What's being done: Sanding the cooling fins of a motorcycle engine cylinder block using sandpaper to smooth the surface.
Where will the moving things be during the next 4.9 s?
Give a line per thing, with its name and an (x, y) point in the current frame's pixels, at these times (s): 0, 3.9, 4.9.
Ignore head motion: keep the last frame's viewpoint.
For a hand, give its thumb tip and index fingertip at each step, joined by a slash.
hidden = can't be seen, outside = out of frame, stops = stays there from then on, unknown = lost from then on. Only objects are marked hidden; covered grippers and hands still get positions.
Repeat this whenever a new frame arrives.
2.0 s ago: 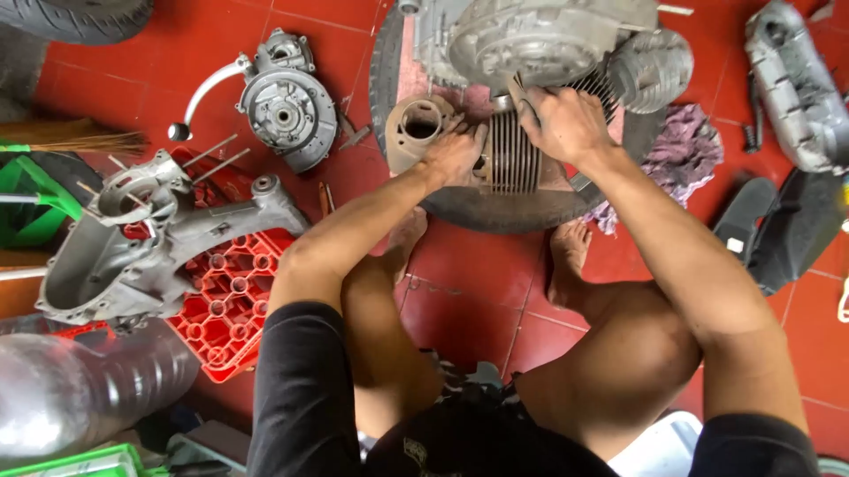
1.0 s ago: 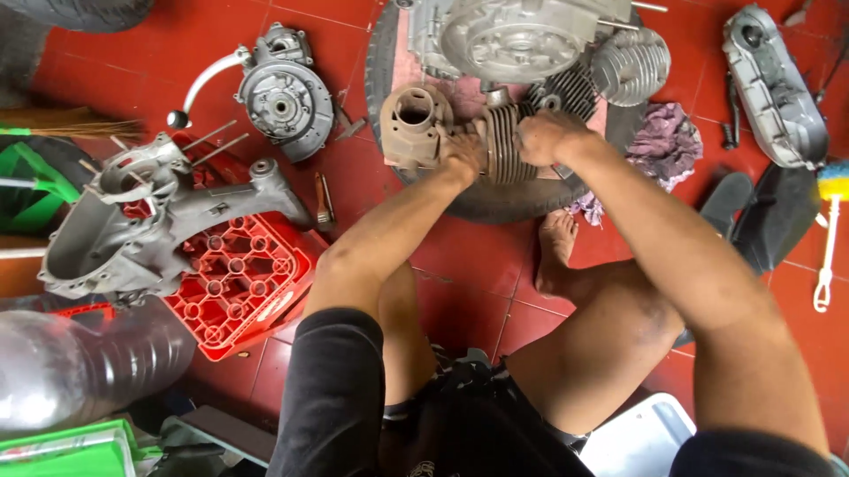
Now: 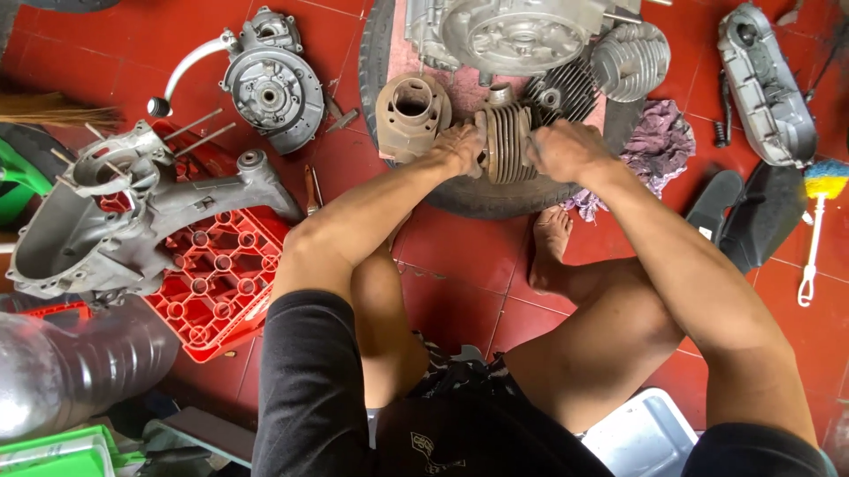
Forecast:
brown finned cylinder block: (505, 142) (524, 141) (517, 141)
left hand: (459, 135)/(456, 125) (492, 148)/(489, 140) (485, 159)/(481, 135)
right hand: (533, 152)/(546, 158) (537, 162)/(550, 163) (552, 142)/(557, 150)

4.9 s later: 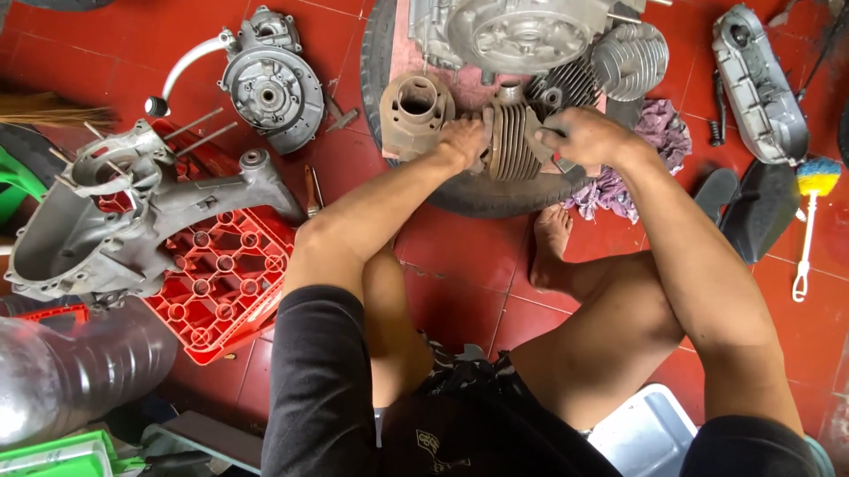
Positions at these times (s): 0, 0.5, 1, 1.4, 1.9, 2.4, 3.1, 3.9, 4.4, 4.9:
brown finned cylinder block: (509, 140) (506, 135) (494, 116) (490, 110) (507, 133) stops
piece of sandpaper: (539, 136) (534, 115) (522, 113) (519, 119) (531, 64) (552, 73) (557, 97) (561, 85) (565, 82) (539, 94)
left hand: (477, 158)/(474, 134) (472, 152)/(470, 133) (455, 135)/(460, 130) (461, 128)/(460, 119) (549, 86)/(537, 75) (542, 87)/(538, 93) (552, 110)/(551, 110) (566, 91)/(570, 76) (563, 75)/(566, 83) (542, 95)/(544, 91)
right hand: (547, 139)/(551, 148) (548, 136)/(554, 135) (537, 127)/(539, 114) (532, 132)/(530, 127) (530, 108)/(542, 91) (572, 100)/(574, 110) (577, 101)/(560, 82) (562, 100)/(590, 90) (568, 96)/(570, 110) (542, 112)/(545, 124)

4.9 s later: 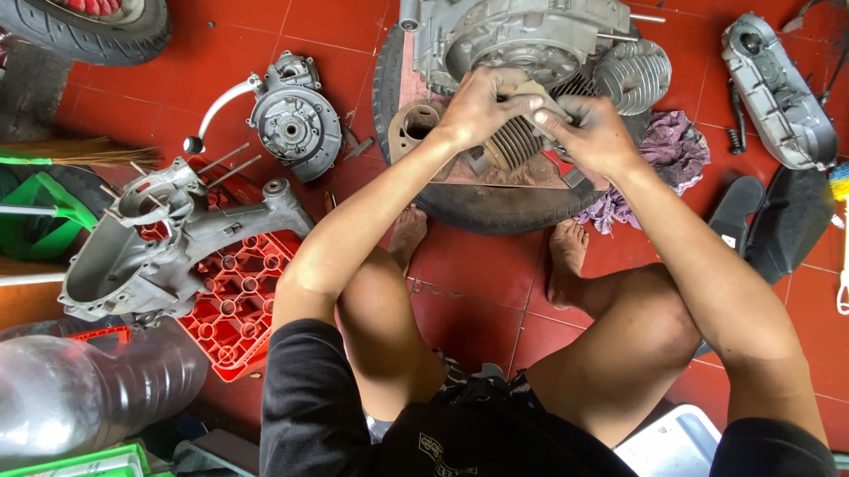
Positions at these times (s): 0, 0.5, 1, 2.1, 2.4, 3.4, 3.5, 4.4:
brown finned cylinder block: (508, 140) (508, 140) (503, 141) (507, 150) (507, 152) (498, 163) (496, 159) (501, 170)
piece of sandpaper: (535, 102) (515, 113) (520, 115) (532, 131) (533, 132) (529, 155) (523, 151) (529, 175)
left hand: (537, 102)/(539, 99) (508, 114)/(509, 108) (518, 140)/(484, 95) (499, 185)/(507, 102) (497, 188)/(506, 104) (516, 124)/(497, 133) (501, 123)/(490, 136) (515, 124)/(503, 125)
right hand: (538, 118)/(544, 129) (528, 128)/(527, 121) (534, 124)/(538, 115) (537, 132)/(549, 126) (536, 133)/(542, 133) (529, 158)/(534, 159) (525, 155)/(530, 153) (533, 179)/(546, 193)

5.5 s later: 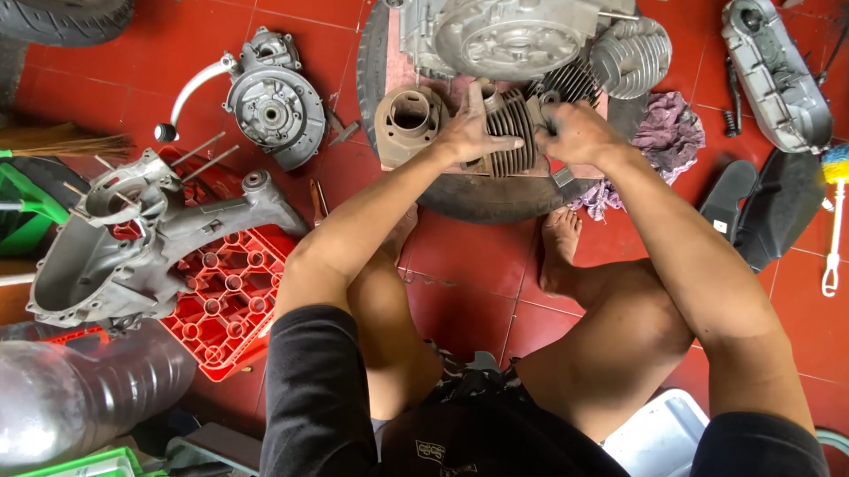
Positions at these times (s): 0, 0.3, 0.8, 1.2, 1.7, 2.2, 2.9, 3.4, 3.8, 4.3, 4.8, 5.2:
piece of sandpaper: (536, 114) (535, 110) (534, 100) (530, 108) (530, 109) (538, 148) (535, 148) (534, 123) (535, 117) (530, 133) (527, 156) (530, 156)
left hand: (520, 147)/(481, 79) (521, 146)/(486, 75) (521, 143)/(488, 74) (519, 146)/(488, 77) (517, 149)/(490, 79) (509, 160)/(512, 75) (501, 162)/(523, 92) (504, 160)/(527, 91) (504, 158)/(523, 88) (497, 157)/(520, 85) stops
right hand: (543, 134)/(550, 121) (539, 134)/(544, 112) (537, 110)/(550, 107) (536, 124)/(549, 114) (535, 110)/(543, 93) (532, 155)/(540, 148) (533, 152)/(535, 154) (538, 135)/(537, 137) (538, 129)/(538, 121) (533, 137)/(533, 133) (525, 164)/(527, 161) (525, 167)/(523, 162)

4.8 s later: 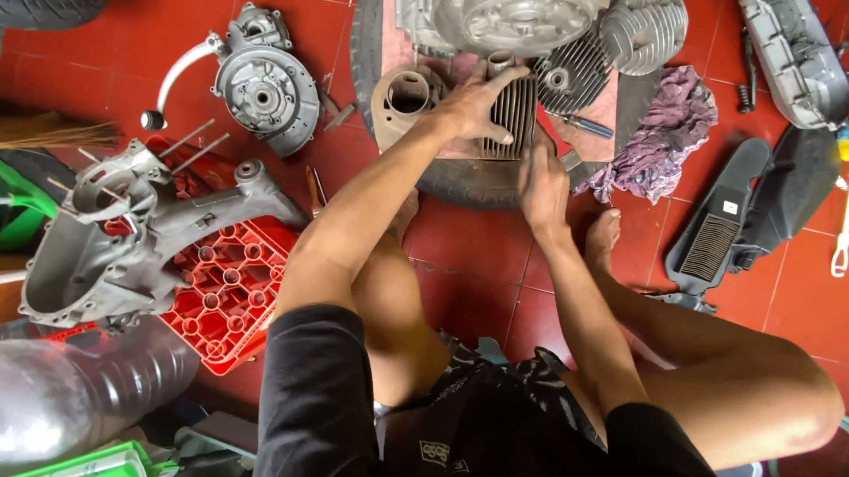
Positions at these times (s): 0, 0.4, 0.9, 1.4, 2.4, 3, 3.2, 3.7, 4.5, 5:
left hand: (499, 145)/(528, 68) (503, 142)/(527, 66) (505, 136)/(523, 56) (512, 123)/(527, 52) (503, 149)/(521, 56) stops
right hand: (533, 152)/(535, 149) (533, 155)/(530, 150) (534, 169)/(539, 162) (533, 159)/(536, 167) (530, 167)/(531, 171) (533, 159)/(539, 162) (537, 160)/(544, 153) (535, 166)/(540, 161) (541, 156)/(546, 139) (543, 131)/(550, 125)

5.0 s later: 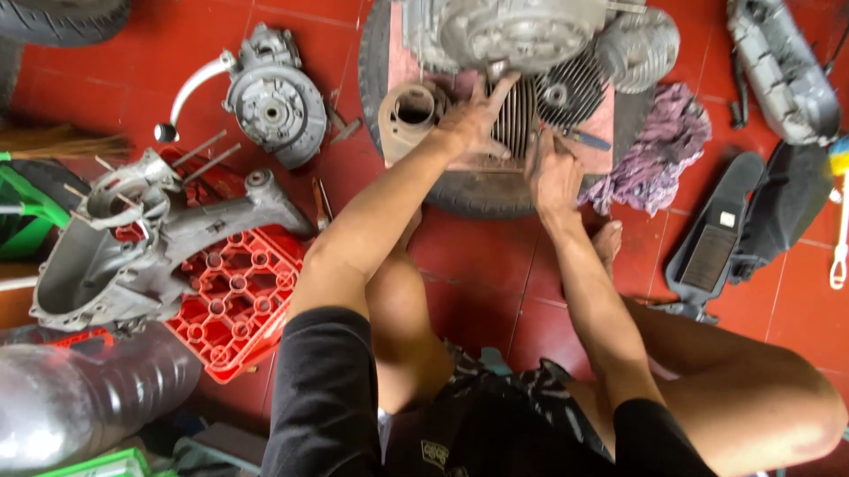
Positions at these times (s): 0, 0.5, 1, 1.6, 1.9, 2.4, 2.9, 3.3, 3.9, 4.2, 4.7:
piece of sandpaper: (536, 138) (534, 91) (539, 87) (532, 106) (537, 90) (533, 154) (535, 157) (536, 111) (534, 135) (534, 100) (532, 97)
right hand: (539, 138)/(545, 132) (538, 96)/(542, 99) (546, 91)/(543, 87) (535, 114)/(530, 84) (542, 96)/(543, 91) (531, 150)/(537, 160) (537, 171)/(538, 170) (538, 120)/(541, 118) (535, 140)/(534, 125) (538, 110)/(540, 111) (549, 92)/(526, 116)

